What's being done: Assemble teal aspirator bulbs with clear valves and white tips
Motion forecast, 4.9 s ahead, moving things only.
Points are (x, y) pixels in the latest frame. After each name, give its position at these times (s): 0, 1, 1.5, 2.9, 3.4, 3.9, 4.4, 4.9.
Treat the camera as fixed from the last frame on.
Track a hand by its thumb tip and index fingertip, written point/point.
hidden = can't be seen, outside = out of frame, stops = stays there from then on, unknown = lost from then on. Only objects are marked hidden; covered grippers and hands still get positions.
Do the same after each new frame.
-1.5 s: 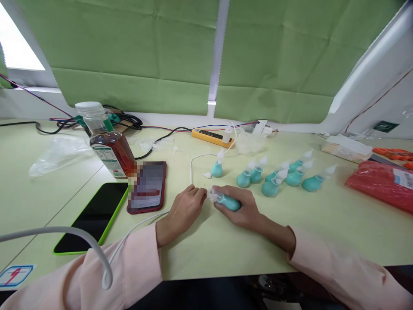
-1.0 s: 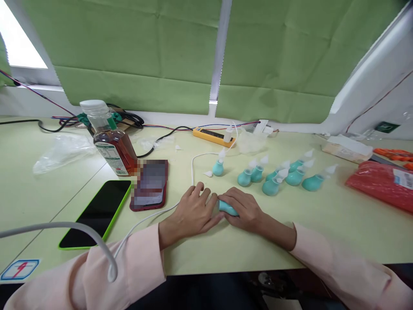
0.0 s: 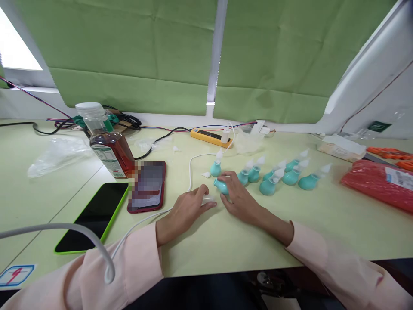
teal aspirator bulb: (221, 187) (210, 185) stops
teal aspirator bulb: (243, 177) (240, 174) (234, 218) (232, 201) (229, 207) (229, 205) (224, 211) (227, 209)
clear valve: (207, 201) (205, 191) (196, 185) stops
clear valve: (247, 171) (231, 198) (221, 214) (221, 192) (219, 196) (217, 196) (214, 197) (213, 196)
white tip: (250, 164) (248, 167) (209, 212) hidden hidden hidden hidden hidden
left hand: (213, 203)/(207, 197) (204, 196)/(210, 181) (219, 211)/(207, 226) (214, 200)/(212, 193) (217, 202)/(218, 207) (213, 200)/(213, 205) (210, 198)/(208, 205) (209, 198)/(209, 204)
right hand: (223, 194)/(217, 180) (243, 173)/(249, 168) (219, 222)/(222, 217) (224, 197)/(224, 196) (223, 204)/(225, 203) (219, 207)/(222, 200) (219, 198)/(222, 204) (220, 194)/(216, 204)

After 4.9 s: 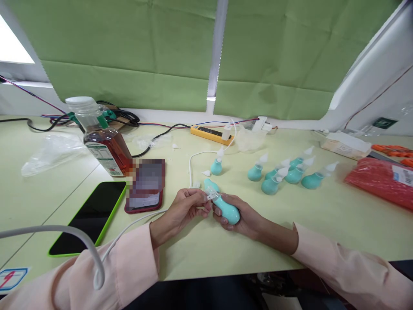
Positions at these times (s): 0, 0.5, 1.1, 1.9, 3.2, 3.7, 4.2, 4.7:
teal aspirator bulb: (229, 212) (229, 199) (232, 204) (239, 178) (235, 190) stops
teal aspirator bulb: (270, 185) (270, 185) (270, 185) (270, 185) (270, 191) (233, 210) (232, 204) (229, 220)
clear valve: (214, 196) (219, 179) (213, 202) (208, 199) (207, 185) stops
clear valve: (277, 177) (277, 177) (277, 177) (277, 177) (280, 182) (217, 209) (219, 194) (220, 199)
white tip: (283, 171) (283, 171) (283, 171) (283, 171) (286, 174) (204, 206) (202, 186) (199, 180)
left hand: (210, 199)/(209, 204) (204, 200)/(206, 203) (201, 193)/(208, 190) (213, 202)/(211, 199) (216, 212)/(217, 201) (210, 191)/(201, 215) (207, 196)/(206, 185) (217, 206)/(214, 212)
right hand: (221, 195)/(217, 205) (227, 185)/(227, 189) (219, 211)/(219, 200) (234, 179)/(231, 171) (265, 184)/(271, 184) (219, 219)/(218, 210) (226, 206)/(225, 202) (225, 214)/(225, 209)

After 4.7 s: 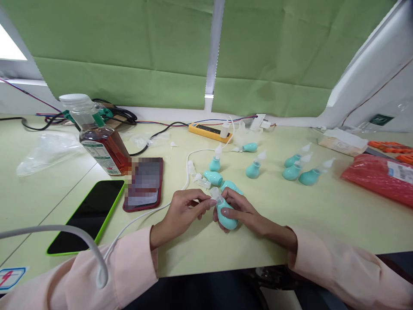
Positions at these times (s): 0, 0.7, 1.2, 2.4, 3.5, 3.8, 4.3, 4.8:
teal aspirator bulb: (226, 216) (224, 213) (223, 216) (232, 205) (229, 219) (244, 200) (234, 174) (235, 174)
clear valve: (217, 196) (217, 192) (216, 194) (211, 199) (208, 215) (207, 198) hidden hidden
clear valve: (257, 162) (257, 162) (257, 162) (257, 162) (257, 162) (257, 162) (250, 173) (242, 184)
left hand: (215, 203)/(212, 209) (209, 201)/(213, 197) (210, 203)/(212, 204) (199, 192)/(206, 182) (217, 200)/(204, 223) (208, 192)/(200, 211) (213, 210)/(213, 199) (207, 202)/(215, 183)
right hand: (222, 211)/(223, 206) (218, 205)/(221, 205) (219, 209)/(221, 208) (218, 210)/(220, 202) (220, 220)/(223, 220) (237, 202)/(238, 196) (233, 175)/(232, 168) (257, 157)/(271, 144)

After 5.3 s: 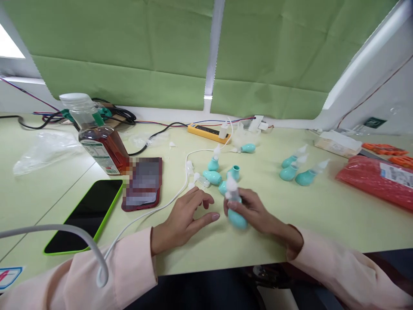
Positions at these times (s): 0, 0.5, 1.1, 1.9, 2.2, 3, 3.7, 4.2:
teal aspirator bulb: (237, 216) (229, 232) (224, 223) (229, 225) (234, 214) (222, 233) (224, 207) (222, 224)
clear valve: (233, 195) (218, 210) (218, 202) (220, 204) (228, 193) (210, 229) (211, 199) (210, 219)
white tip: (231, 183) (213, 198) (217, 190) (215, 193) (226, 180) (201, 216) hidden hidden
left hand: (216, 213)/(212, 209) (214, 213)/(208, 227) (210, 208)/(212, 204) (208, 204)/(207, 207) (198, 186)/(200, 187) (211, 197)/(201, 226) (200, 199)/(210, 188) (215, 207)/(201, 223)
right hand: (231, 199)/(229, 208) (220, 200)/(217, 228) (221, 196)/(218, 218) (221, 194)/(219, 220) (228, 188)/(226, 210) (210, 237)/(221, 238) (213, 211)/(218, 211) (209, 233)/(211, 226)

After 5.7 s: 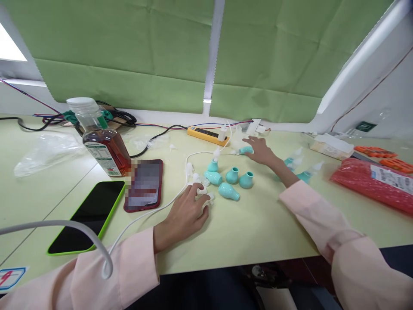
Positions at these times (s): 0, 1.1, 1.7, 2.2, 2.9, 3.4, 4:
teal aspirator bulb: (246, 150) (223, 222) (225, 214) (225, 220) (223, 215) (223, 217) (230, 213)
clear valve: (237, 152) (210, 221) (211, 200) (213, 200) (217, 197) stops
white tip: (232, 152) (200, 221) (197, 179) hidden hidden hidden hidden
left hand: (206, 207)/(211, 200) (216, 225)/(206, 222) (203, 194)/(207, 190) (215, 209)/(207, 212) (212, 203)/(214, 203) (214, 203)/(215, 205) (210, 202)/(208, 207)
right hand: (247, 153)/(244, 142) (213, 228)/(213, 225) (217, 210)/(214, 202) (220, 215)/(217, 204) (219, 209)/(221, 204) (218, 209)/(222, 204) (224, 204)/(220, 199)

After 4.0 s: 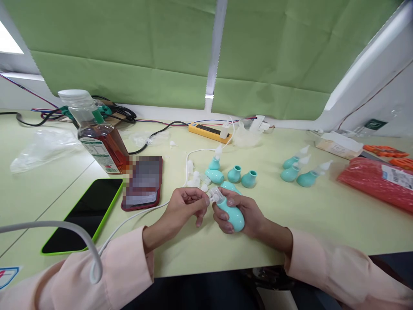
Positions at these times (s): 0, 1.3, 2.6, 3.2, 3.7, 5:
teal aspirator bulb: (232, 215) (226, 221) (263, 163) stops
teal aspirator bulb: (214, 164) (214, 164) (214, 164) (237, 182) (230, 216) (219, 197)
clear valve: (216, 196) (209, 216) (211, 197) hidden hidden hidden
clear valve: (217, 156) (217, 156) (217, 156) (228, 182) (216, 204) (218, 181)
white tip: (219, 150) (219, 150) (219, 150) (223, 175) (196, 199) (197, 200)
left hand: (211, 202)/(208, 207) (215, 202)/(213, 231) (203, 206)/(212, 198) (210, 209)/(205, 205) (199, 182)/(197, 206) (205, 189)/(197, 203)
right hand: (226, 205)/(222, 199) (216, 227)/(223, 216) (225, 158)/(231, 151) (223, 186)/(223, 179) (219, 215)/(216, 216) (218, 181)/(211, 188)

